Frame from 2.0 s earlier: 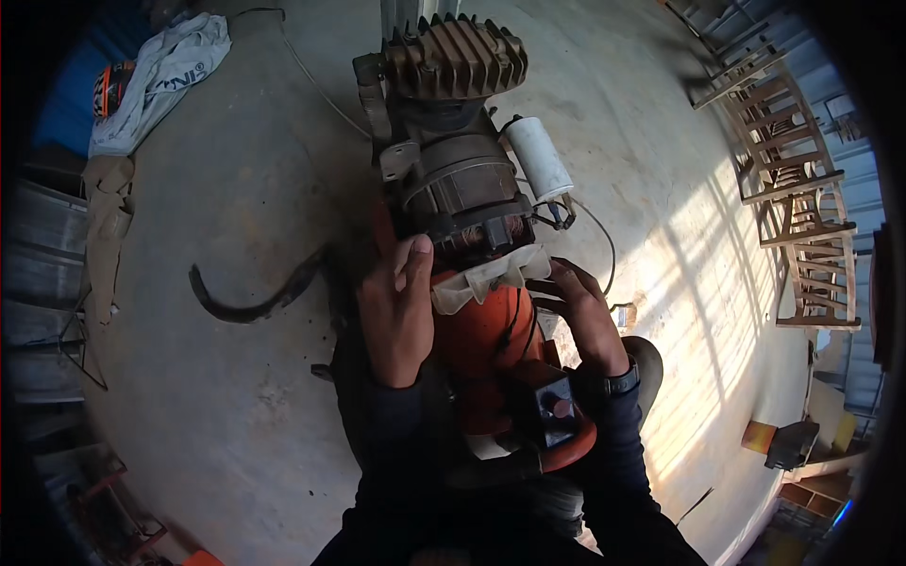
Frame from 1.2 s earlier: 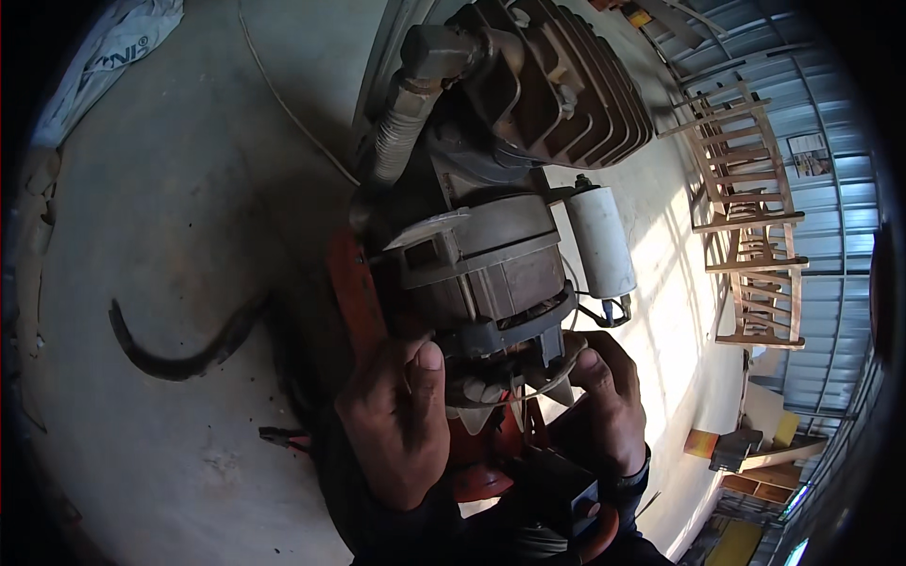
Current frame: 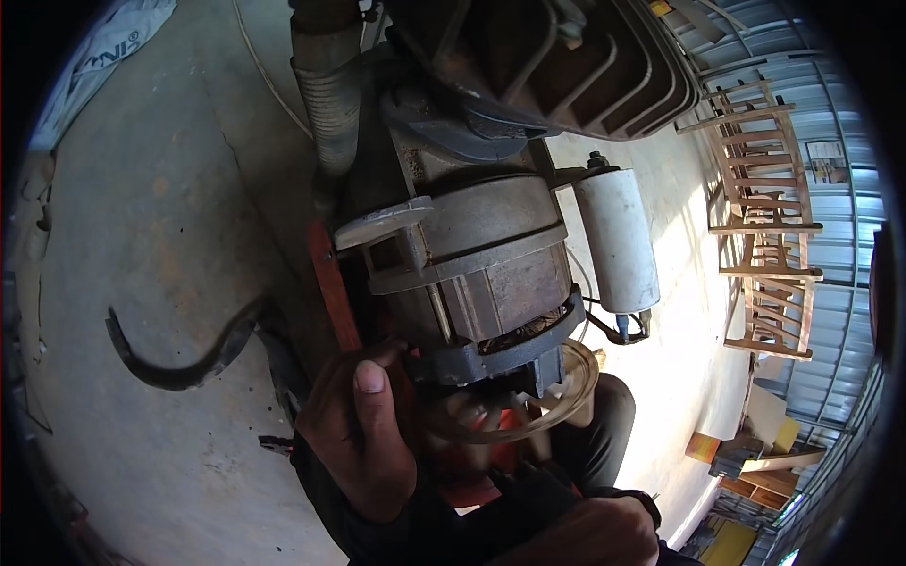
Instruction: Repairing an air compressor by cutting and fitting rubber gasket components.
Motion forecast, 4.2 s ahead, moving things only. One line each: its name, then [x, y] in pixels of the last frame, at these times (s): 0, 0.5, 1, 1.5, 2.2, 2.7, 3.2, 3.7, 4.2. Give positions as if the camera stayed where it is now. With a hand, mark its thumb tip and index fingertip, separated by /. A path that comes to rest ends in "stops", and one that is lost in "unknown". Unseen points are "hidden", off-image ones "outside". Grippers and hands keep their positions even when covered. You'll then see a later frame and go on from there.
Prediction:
left hand: [374, 359]/[390, 348] [348, 372]/[388, 353] [311, 379]/[376, 353] [310, 387]/[377, 356] [296, 337]/[366, 313] [376, 397]/[376, 340] [398, 445]/[305, 389] outside outside
right hand: [619, 497]/[578, 454] [591, 443]/[582, 403] [624, 398]/[592, 386] outside/[497, 559] outside [569, 551]/[566, 527] [651, 487]/[630, 486] outside outside

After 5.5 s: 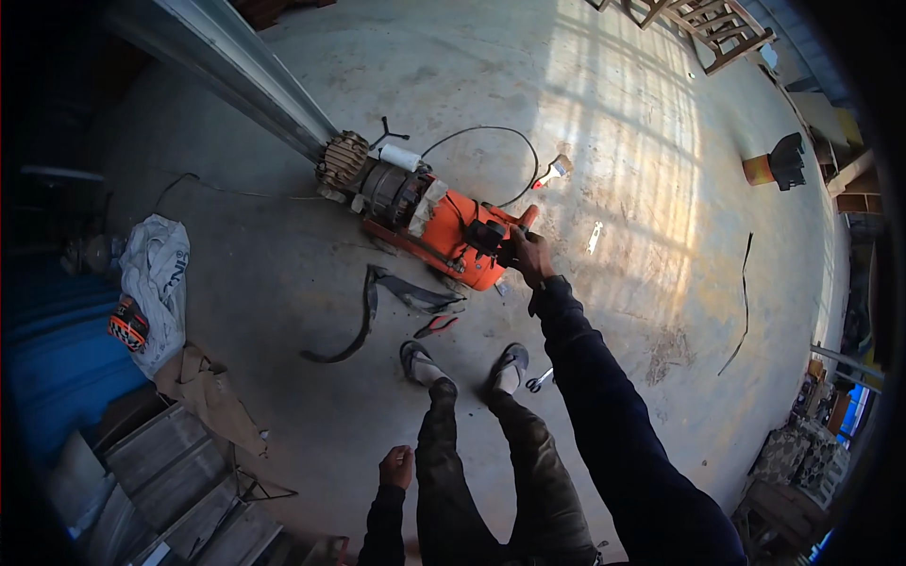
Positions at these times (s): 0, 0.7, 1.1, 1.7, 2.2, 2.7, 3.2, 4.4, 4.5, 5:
white plastic cooling fan: [426, 207] [426, 207] [426, 207] [426, 207] [426, 207] [426, 207] [453, 212] stops
left hand: [410, 449]/[407, 447] [428, 271]/[417, 271] [393, 249]/[380, 260] [377, 258]/[370, 267] [411, 273]/[395, 262] [437, 257]/[410, 235] [460, 225]/[397, 205] [452, 211]/[403, 196] [453, 210]/[403, 195] [469, 201]/[424, 175]
right hand: [513, 227]/[506, 234] [508, 257]/[509, 247] [518, 263]/[518, 256] [557, 300]/[572, 282] [545, 356]/[561, 339] [469, 258]/[476, 244] [456, 229]/[462, 206] [442, 233]/[449, 214] [442, 232]/[449, 215] [465, 226]/[452, 216]

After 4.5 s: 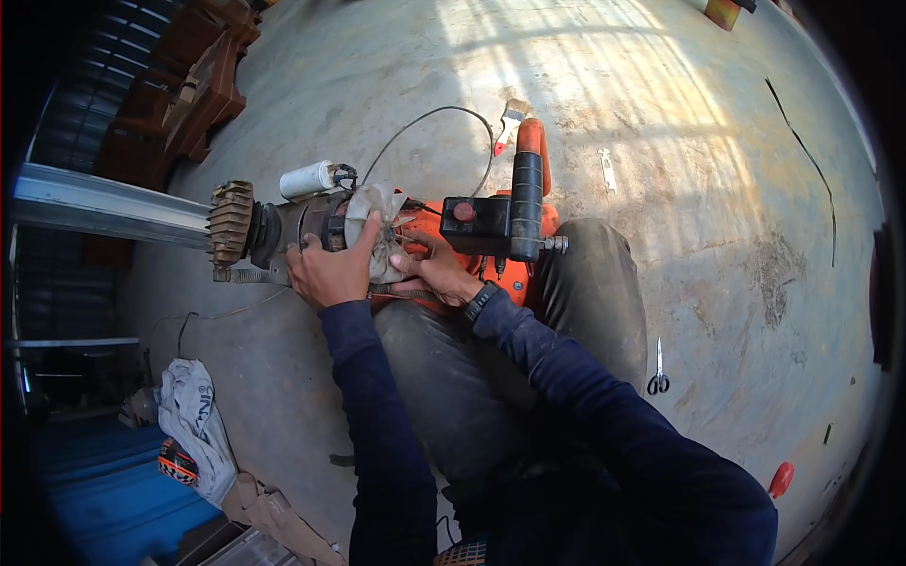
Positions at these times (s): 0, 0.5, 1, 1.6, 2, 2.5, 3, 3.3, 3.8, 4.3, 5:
white plastic cooling fan: [377, 233] [387, 233] [393, 234] [396, 239] [391, 237] [373, 235] [373, 235] [373, 235] [380, 232] [392, 227] [399, 220]
left hand: [370, 218]/[305, 236] [374, 189]/[307, 194] [371, 178]/[334, 185] [368, 183]/[343, 196] [362, 186]/[341, 197] [322, 212]/[308, 215] [354, 227]/[355, 260] [338, 250]/[346, 276] [283, 285]/[280, 295] [236, 234]/[261, 213] [251, 210]/[272, 191]
right hand: [390, 257]/[400, 233] [419, 233]/[404, 232] [398, 241]/[390, 251] [400, 244]/[390, 255] [393, 244]/[390, 257] [446, 342]/[443, 348] [489, 336]/[486, 331] [493, 330]/[491, 327] [404, 241]/[409, 206] [392, 186]/[394, 172] [409, 172]/[397, 187]

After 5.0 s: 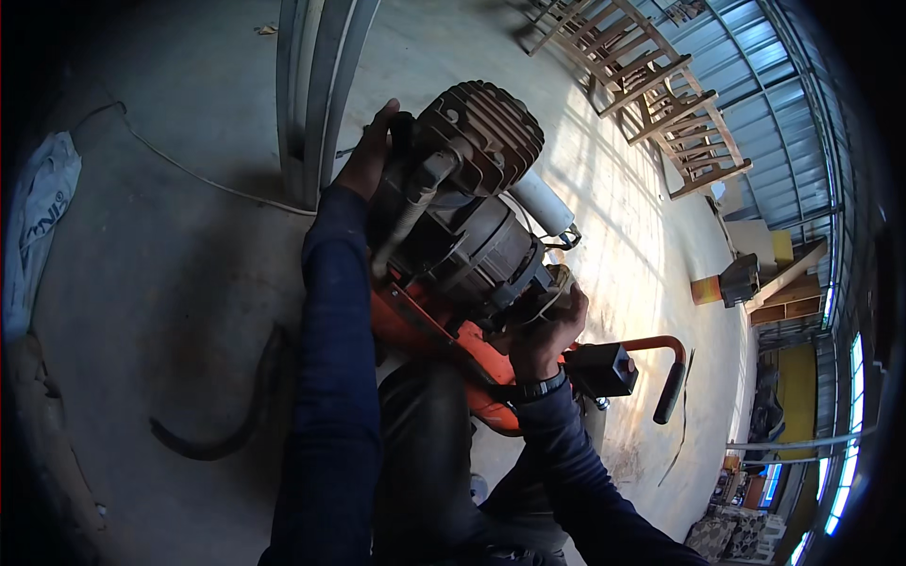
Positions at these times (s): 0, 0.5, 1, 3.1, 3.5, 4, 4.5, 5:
white plastic cooling fan: [535, 303] [538, 304] [544, 321] [529, 303] [525, 296] [540, 305] [540, 305] [522, 297]
left hand: [389, 107]/[420, 121] [388, 108]/[414, 118] [378, 142]/[388, 133] [288, 162]/[294, 156] [519, 289]/[509, 280] [456, 350]/[447, 333] [327, 387]/[316, 387] [316, 400]/[305, 402]
right hand: [583, 284]/[548, 274] [579, 303]/[547, 277] [546, 308]/[525, 288] [522, 457]/[519, 437] [535, 450]/[534, 435] [522, 453]/[519, 443] [575, 288]/[573, 274] [512, 322]/[549, 298]

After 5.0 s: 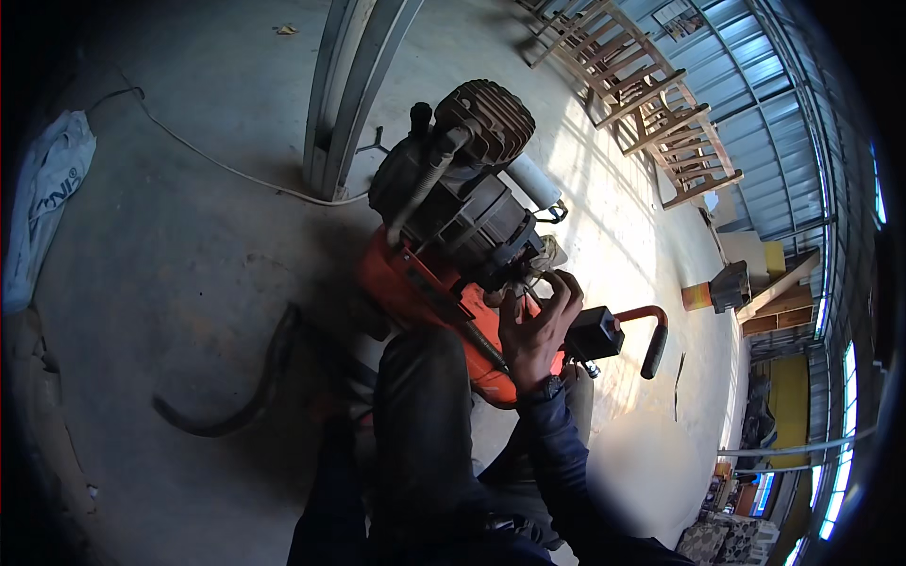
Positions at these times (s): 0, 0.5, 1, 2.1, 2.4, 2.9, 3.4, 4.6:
orange air compressor: [484, 269] [484, 269] [484, 269] [484, 269] [484, 269] [501, 278] [493, 276] [552, 325]
white plastic cooling fan: [527, 273] [534, 272] [526, 275] [522, 261] [522, 261] [536, 273] [527, 264] [587, 325]
black-handled scissors: hidden hidden hidden hidden [482, 497] [478, 500] [479, 499] [617, 458]
left hand: [321, 387]/[310, 390] [343, 396]/[329, 391] [347, 396]/[336, 395] [324, 355]/[315, 343] [288, 320]/[282, 309] [487, 373]/[490, 350] [485, 359]/[483, 347] [602, 416]/[592, 407]
right hand: [518, 294]/[550, 271] [476, 349]/[483, 328] [543, 258]/[556, 237] [571, 461]/[572, 458] [508, 513]/[504, 513] [464, 505]/[471, 510] [468, 509]/[477, 512] [609, 464]/[607, 468]

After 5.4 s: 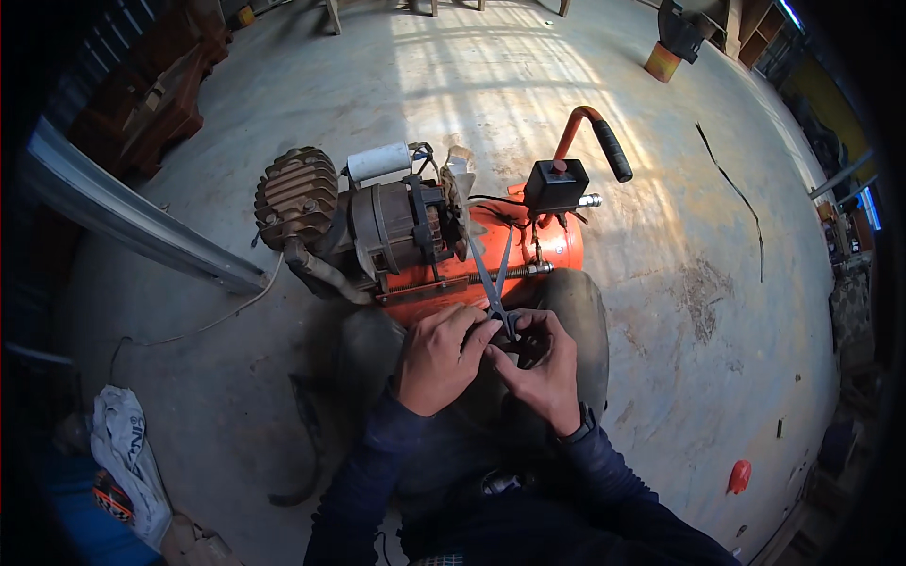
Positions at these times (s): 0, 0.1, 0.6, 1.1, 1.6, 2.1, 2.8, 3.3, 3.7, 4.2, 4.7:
black-handled scissors: [497, 304] [496, 309] [486, 343] [488, 341] [518, 327] [522, 233] [477, 197] [462, 202] [464, 200] [482, 190] [467, 196]
left hand: [491, 320]/[483, 320] [486, 318]/[477, 317] [457, 202]/[446, 193] [439, 200]/[441, 190] [449, 238]/[445, 241] [451, 225]/[445, 229] [452, 231]/[448, 241] [457, 233]/[453, 247] [457, 235]/[451, 248] [450, 213]/[445, 212] [447, 218]/[441, 205]
right hand: [496, 344]/[523, 324] [491, 346]/[516, 330] [496, 363]/[512, 353] [500, 361]/[512, 348] [530, 345]/[544, 324] [556, 269]/[561, 224] [508, 183]/[495, 163] [481, 184]/[460, 163] [478, 176]/[462, 160] [475, 180]/[476, 173] [470, 179]/[457, 173]

